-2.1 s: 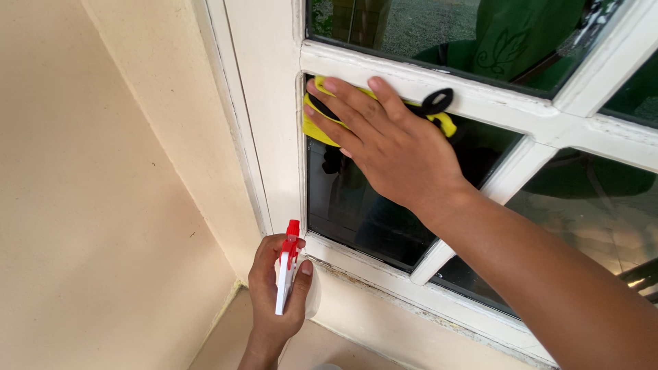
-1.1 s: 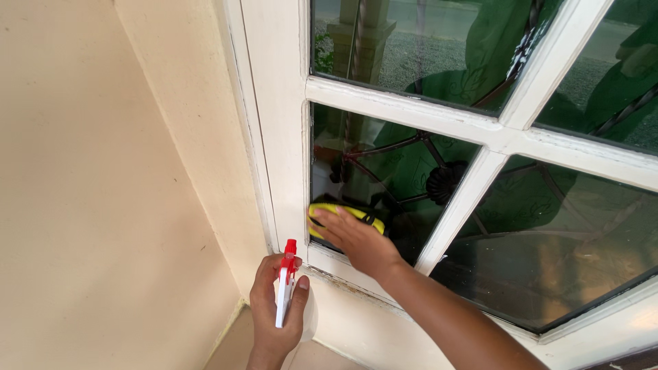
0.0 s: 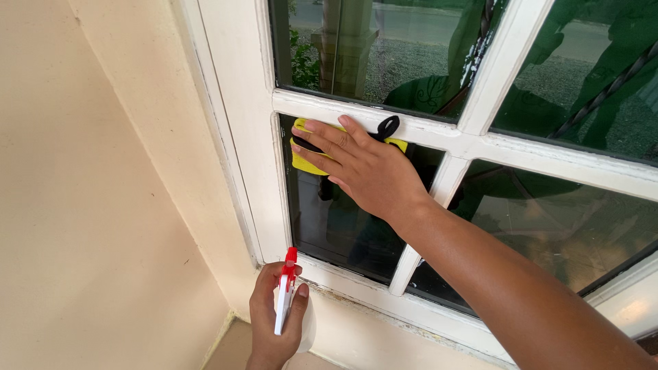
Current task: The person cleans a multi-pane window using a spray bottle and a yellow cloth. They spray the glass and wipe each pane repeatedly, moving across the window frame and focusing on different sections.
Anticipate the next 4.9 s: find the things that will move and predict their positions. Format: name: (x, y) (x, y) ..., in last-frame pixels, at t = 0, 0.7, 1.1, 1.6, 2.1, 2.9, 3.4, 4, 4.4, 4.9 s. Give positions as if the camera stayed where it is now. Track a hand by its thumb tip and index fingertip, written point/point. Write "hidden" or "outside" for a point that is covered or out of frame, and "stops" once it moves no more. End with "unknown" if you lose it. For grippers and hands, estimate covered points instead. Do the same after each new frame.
spray bottle with red nozzle: (290, 300) (289, 302) (291, 305) (295, 305) (328, 304) (432, 319) (441, 323) (434, 323) (435, 318) (421, 309)
yellow cloth with black trim: (339, 146) (362, 218) (363, 255) (367, 234) (414, 225) (643, 224) (587, 263) (524, 297) (575, 266) (608, 224)
left hand: (303, 286)/(297, 271) (302, 289)/(297, 272) (301, 295)/(296, 276) (305, 295)/(300, 276) (340, 293)/(336, 275) (448, 313)/(446, 291) (459, 318)/(453, 293) (454, 316)/(447, 296) (456, 313)/(448, 292) (436, 304)/(433, 280)
right hand: (332, 177)/(295, 144) (363, 235)/(332, 214) (349, 278)/(332, 253) (374, 245)/(337, 227) (408, 236)/(385, 212) (587, 226)/outside (540, 262)/(601, 249) (488, 294)/(534, 288) (528, 264)/(588, 254) (550, 222)/(617, 195)

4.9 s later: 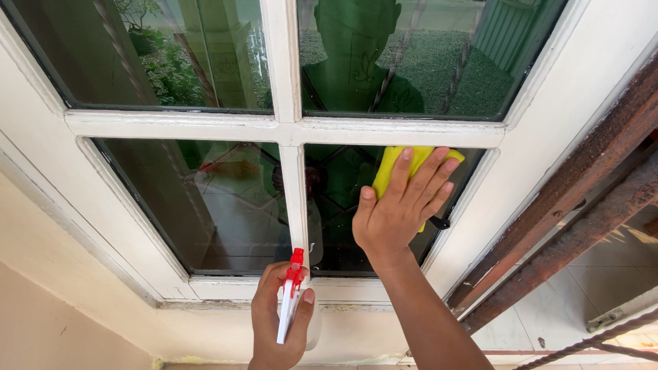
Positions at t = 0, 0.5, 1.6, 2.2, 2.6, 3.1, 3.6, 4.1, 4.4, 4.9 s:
spray bottle with red nozzle: (295, 303) (271, 308) (284, 326) (291, 321) (299, 321) (302, 323) (312, 326) (321, 341) (323, 337) (323, 330)
yellow cloth with black trim: (411, 177) (337, 202) (365, 263) (395, 197) (411, 178) (436, 171) (419, 217) (400, 249) (402, 239) (435, 179)
left hand: (309, 292)/(302, 270) (285, 293)/(276, 276) (298, 310)/(292, 294) (308, 304)/(301, 287) (316, 306)/(308, 287) (317, 309)/(311, 291) (326, 315)/(321, 297) (335, 331)/(330, 311) (337, 327)/(331, 307) (340, 318)/(333, 301)
right hand: (373, 187)/(411, 150) (308, 220)/(314, 185) (358, 293)/(332, 275) (383, 225)/(357, 206) (389, 204)/(387, 169) (405, 190)/(437, 153) (392, 229)/(422, 203) (376, 258)/(400, 240) (378, 248)/(404, 228) (400, 191)/(438, 163)

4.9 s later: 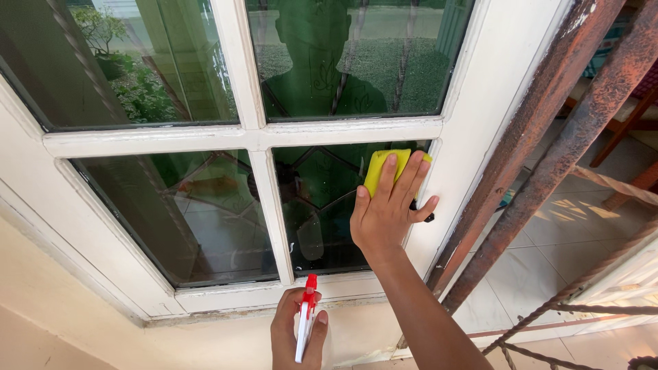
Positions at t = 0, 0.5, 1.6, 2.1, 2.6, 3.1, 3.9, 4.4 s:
spray bottle with red nozzle: (307, 324) (301, 321) (281, 300) (318, 273) (298, 282) (277, 292) (261, 303) (277, 303)
yellow cloth with black trim: (395, 173) (385, 167) (340, 220) (373, 239) (389, 190) (353, 174) (321, 219) (329, 264)
left hand: (323, 311)/(316, 296) (316, 309)/(308, 294) (294, 284)/(288, 271) (333, 259)/(327, 250) (313, 268)/(305, 252) (292, 278)/(284, 259) (273, 287)/(266, 272) (287, 286)/(283, 273)
right hand: (366, 187)/(396, 158) (353, 180)/(383, 147) (325, 236)/(319, 216) (354, 252)/(361, 230) (359, 204)/(381, 175) (323, 186)/(344, 150) (302, 236)/(291, 216) (317, 293)/(295, 278)

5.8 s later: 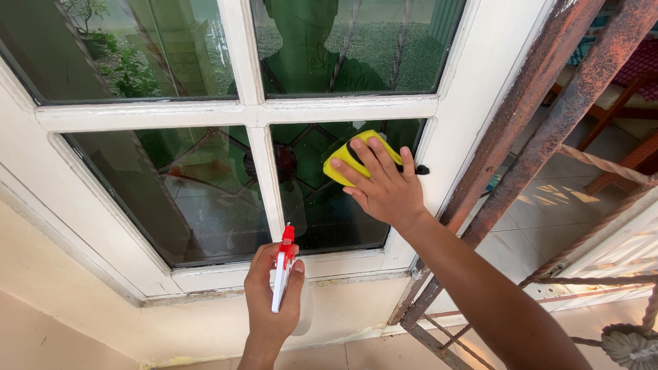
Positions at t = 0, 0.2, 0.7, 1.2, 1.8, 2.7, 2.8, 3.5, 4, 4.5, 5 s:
spray bottle with red nozzle: (287, 276) (285, 277) (286, 276) (293, 276) (294, 274) (285, 268) (283, 267) (265, 276) (261, 275) (260, 271) (266, 276)
yellow cloth with black trim: (362, 158) (373, 149) (391, 143) (386, 175) (376, 222) (387, 153) (385, 145) (317, 154) (310, 175) (318, 216) (320, 240)
left hand: (298, 264)/(294, 248) (298, 264)/(292, 248) (299, 264)/(294, 249) (306, 264)/(301, 248) (307, 262)/(302, 248) (297, 255)/(292, 239) (294, 254)/(291, 239) (277, 262)/(274, 247) (274, 261)/(268, 247) (272, 258)/(264, 244) (278, 263)/(271, 248)
right hand: (345, 186)/(334, 158) (352, 173)/(354, 137) (365, 159)/(392, 126) (362, 189)/(387, 163) (354, 232)/(376, 212) (358, 166)/(391, 138) (356, 159)/(388, 130) (290, 171)/(299, 134) (290, 195)/(285, 168) (302, 235)/(290, 218) (308, 271)/(290, 251)

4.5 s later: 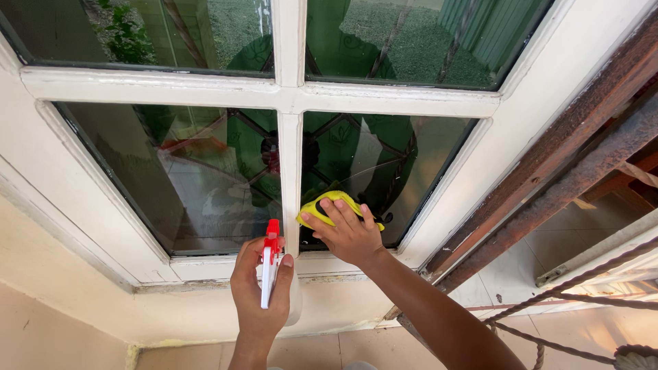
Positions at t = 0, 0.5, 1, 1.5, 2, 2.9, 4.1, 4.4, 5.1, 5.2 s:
spray bottle with red nozzle: (275, 271) (281, 277) (283, 285) (278, 289) (275, 290) (265, 288) (301, 278) (299, 280) (283, 279) (280, 281)
yellow cloth with black trim: (334, 211) (331, 236) (335, 242) (361, 240) (366, 240) (338, 201) (411, 144) (433, 144) (412, 182) (405, 192)
left hand: (288, 257)/(280, 241) (294, 263)/(287, 246) (296, 270)/(290, 256) (291, 275)/(284, 257) (289, 276)/(282, 257) (280, 275)/(271, 256) (318, 267)/(312, 248) (315, 268)/(309, 245) (298, 268)/(290, 250) (293, 267)/(287, 251)
right hand: (314, 231)/(303, 212) (316, 267)/(299, 247) (329, 275)/(304, 255) (355, 272)/(332, 254) (356, 270)/(333, 255) (328, 226)/(296, 214) (383, 157)/(417, 120) (403, 154)/(452, 125) (389, 184)/(438, 176) (386, 194)/(434, 190)

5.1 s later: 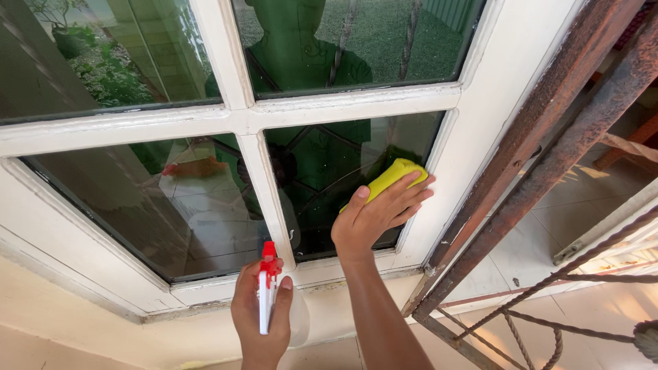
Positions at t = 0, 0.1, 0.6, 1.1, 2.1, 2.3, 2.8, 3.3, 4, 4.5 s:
spray bottle with red nozzle: (272, 294) (269, 296) (264, 305) (272, 309) (273, 311) (269, 313) (267, 312) (276, 310) (289, 299) (302, 283)
yellow cloth with black trim: (391, 183) (386, 194) (372, 233) (368, 241) (364, 245) (351, 248) (348, 243) (384, 206) (401, 140) (397, 146)
left hand: (286, 281)/(277, 264) (282, 281)/(274, 265) (276, 288)/(268, 273) (283, 293)/(274, 278) (284, 294)/(278, 279) (280, 297)/(272, 283) (278, 298)/(268, 282) (287, 294)/(277, 278) (301, 284)/(294, 268) (316, 268)/(310, 252)
right hand: (368, 187)/(417, 174) (366, 197)/(416, 188) (369, 228)/(405, 235) (371, 229)/(393, 246) (364, 234)/(391, 249) (348, 241)/(379, 248) (334, 239)/(376, 238) (361, 211)/(407, 198) (371, 154)/(417, 121) (379, 164)/(400, 122)

